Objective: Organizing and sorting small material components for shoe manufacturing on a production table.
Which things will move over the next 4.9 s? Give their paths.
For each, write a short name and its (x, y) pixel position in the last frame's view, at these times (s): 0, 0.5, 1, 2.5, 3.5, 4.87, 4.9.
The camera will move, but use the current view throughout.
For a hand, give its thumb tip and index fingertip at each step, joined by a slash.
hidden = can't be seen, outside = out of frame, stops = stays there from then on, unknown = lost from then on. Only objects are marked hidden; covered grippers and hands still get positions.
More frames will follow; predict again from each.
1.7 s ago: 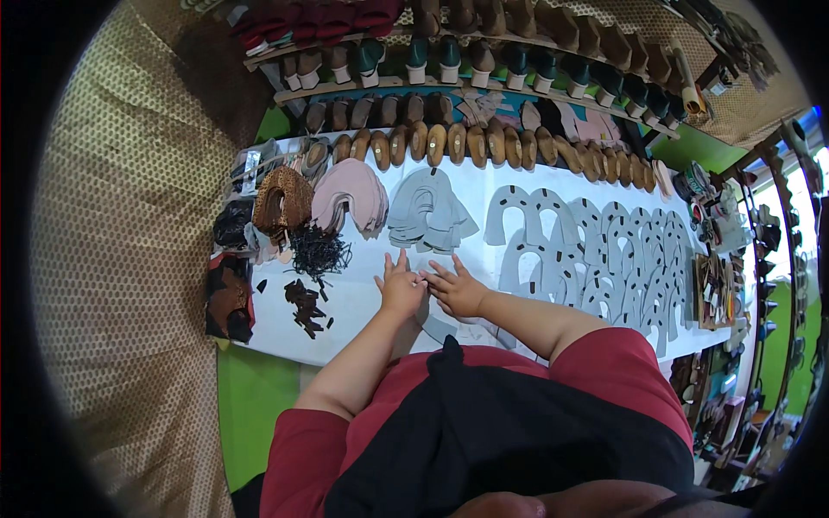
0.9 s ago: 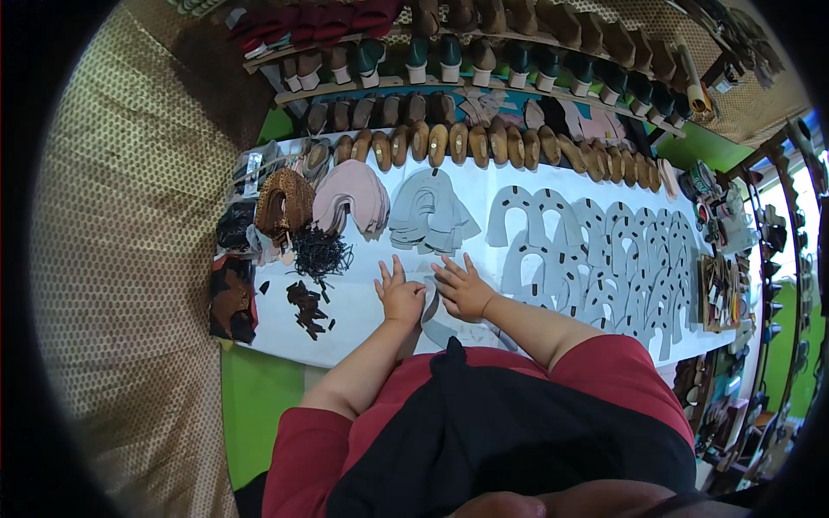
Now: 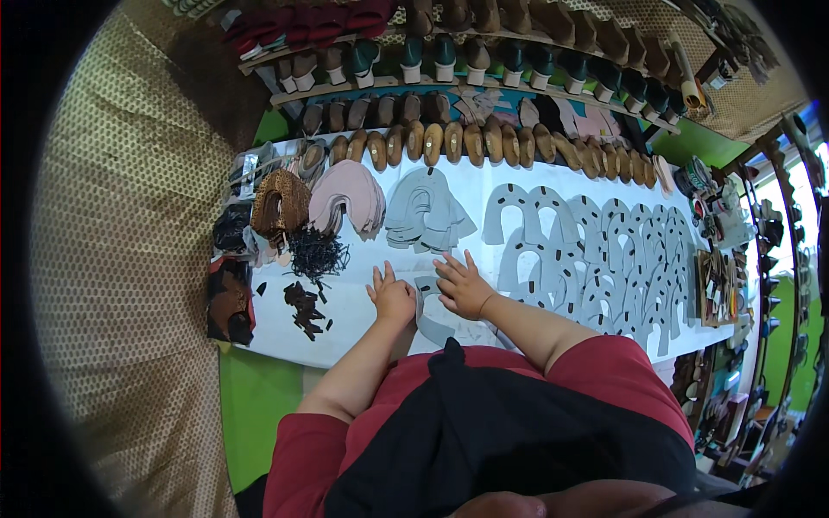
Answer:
small black tab: hidden hidden hidden (432, 301) (417, 306) (421, 319) (421, 319)
left hand: (411, 291)/(409, 293) (428, 311)/(425, 278) (402, 316)/(396, 281) (347, 319)/(349, 294) (411, 308)/(406, 289) (415, 301)/(414, 299) (415, 301)/(414, 299)
right hand: (443, 299)/(443, 285) (441, 300)/(438, 272) (434, 296)/(436, 270) (430, 302)/(433, 301) (423, 323)/(422, 308) (424, 326)/(433, 316) (424, 326)/(434, 315)

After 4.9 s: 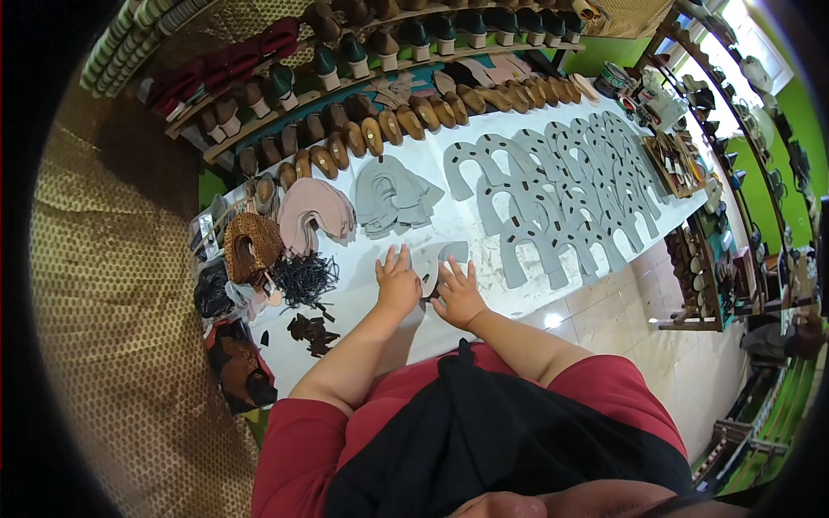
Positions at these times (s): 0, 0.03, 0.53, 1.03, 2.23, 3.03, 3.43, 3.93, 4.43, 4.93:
grey U-shaped shoe upper piece: (424, 259) (424, 259) (417, 261) (417, 262) (417, 263) (411, 265) stops
small black tab: (429, 297) (429, 296) hidden hidden hidden (416, 282) (416, 282) hidden hidden hidden
left hand: (415, 284)/(414, 283) (415, 284)/(413, 283) (408, 279)/(407, 280) (407, 279)/(407, 280) (404, 280)/(402, 280) (407, 283)/(397, 257) (410, 305)/(415, 278) (326, 364)/(300, 336) (332, 373)/(297, 349) (338, 365)/(301, 353)
right hand: (435, 303)/(438, 290) (435, 302)/(439, 289) (436, 300)/(436, 287) (436, 300)/(436, 287) (436, 300)/(435, 285) (433, 300)/(434, 280) (432, 299)/(434, 275) (427, 301)/(417, 275) (414, 280)/(411, 260) (423, 274)/(411, 257)

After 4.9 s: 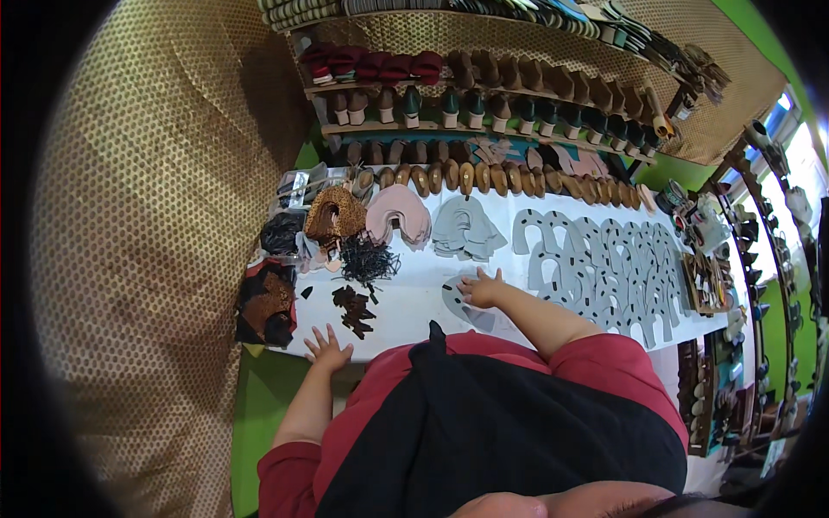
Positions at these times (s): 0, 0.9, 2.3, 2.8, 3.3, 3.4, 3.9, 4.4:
grey U-shaped shoe upper piece: (453, 290) (452, 291) (451, 297) (461, 307) (463, 331) (454, 338) (525, 332) (531, 255)
right hand: (464, 302)/(458, 286) (469, 306)/(454, 297) (458, 293)/(448, 280) (471, 298)/(465, 284) (468, 325)/(467, 296) (462, 332)/(457, 302) (519, 329)/(514, 321) (531, 252)/(527, 248)

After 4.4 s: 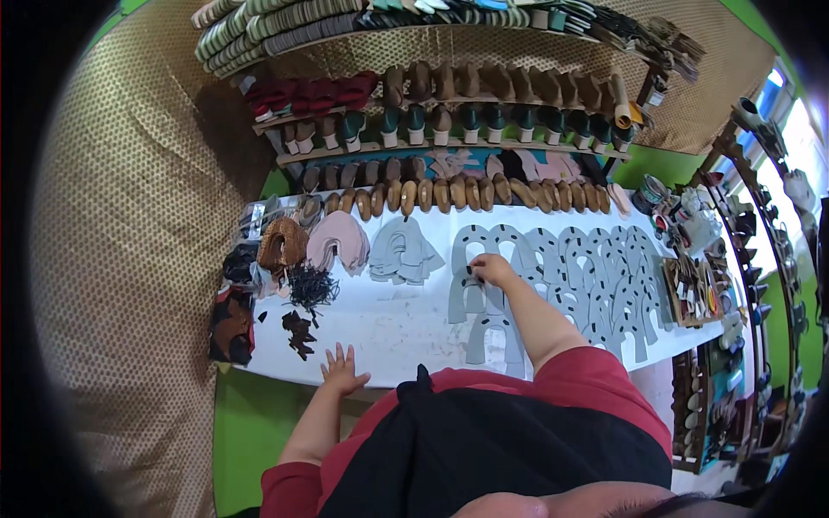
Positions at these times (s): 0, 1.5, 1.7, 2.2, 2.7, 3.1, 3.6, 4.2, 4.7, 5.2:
grey U-shaped shoe upper piece: (404, 228) (404, 228) (404, 228) (408, 229) (401, 217) (389, 232) (366, 345) (362, 340) (384, 337) (365, 324)
left hand: (370, 378)/(347, 347) (295, 348)/(276, 328) (298, 362)/(281, 336) (300, 369)/(284, 340) (298, 367)/(283, 338) (310, 327)/(319, 325) (369, 318)/(373, 320) (373, 336)/(378, 333) (379, 354)/(374, 342) (337, 345)/(326, 338)
right hand: (472, 272)/(469, 267) (386, 320)/(385, 296) (363, 302)/(367, 281) (387, 264)/(392, 248) (408, 225)/(413, 220) (401, 238)/(407, 230) (380, 355)/(366, 347) (386, 360)/(372, 346) (401, 333)/(403, 321) (392, 323)/(397, 301)

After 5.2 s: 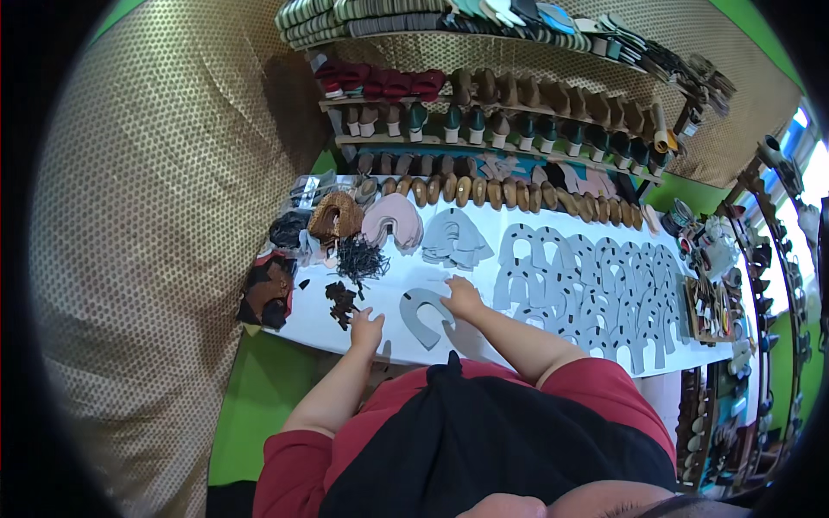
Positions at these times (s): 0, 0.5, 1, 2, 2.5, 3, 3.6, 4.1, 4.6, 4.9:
left hand: (381, 317)/(370, 310) (345, 332)/(334, 317) (336, 339)/(325, 311) unknown
right hand: (439, 303)/(446, 284) (419, 332)/(418, 302) (378, 324)/(379, 314) (428, 301)/(427, 300) (433, 301)/(433, 301) (435, 314)/(427, 302) (435, 323)/(424, 303) (436, 324)/(429, 309) (437, 320)/(432, 306) (437, 318)/(434, 303)

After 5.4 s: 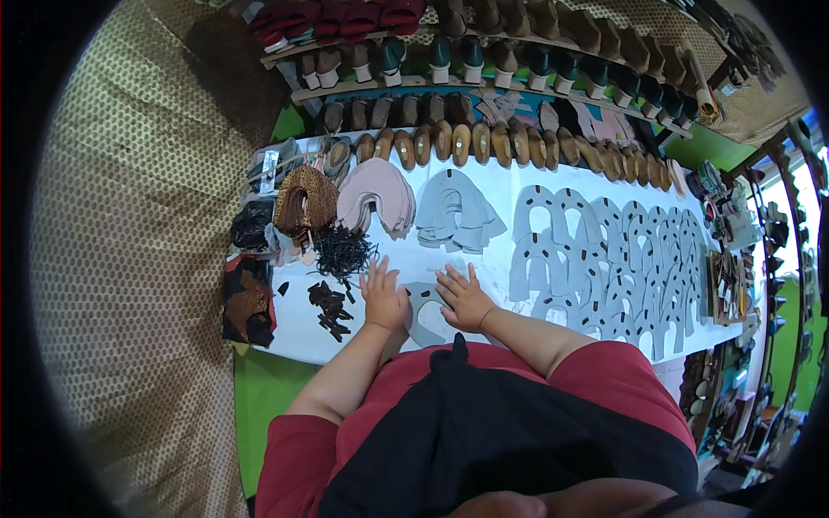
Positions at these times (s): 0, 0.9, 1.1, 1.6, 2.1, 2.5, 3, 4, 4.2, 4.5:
small black tab: hidden hidden hidden (350, 315) (422, 307) (419, 307) (421, 308) (415, 307) (413, 309) hidden
left hand: (403, 292)/(401, 275) (351, 318)/(337, 286) (321, 323)/(306, 295) (326, 334)/(316, 304) (324, 333)/(317, 305) unknown
right hand: (443, 311)/(437, 286) (447, 298)/(454, 276) (400, 310)/(402, 302) (356, 334)/(351, 326) (422, 304)/(429, 308) (421, 304)/(429, 308) (424, 304)/(430, 305) (416, 329)/(418, 308) (413, 332)/(416, 309) unknown

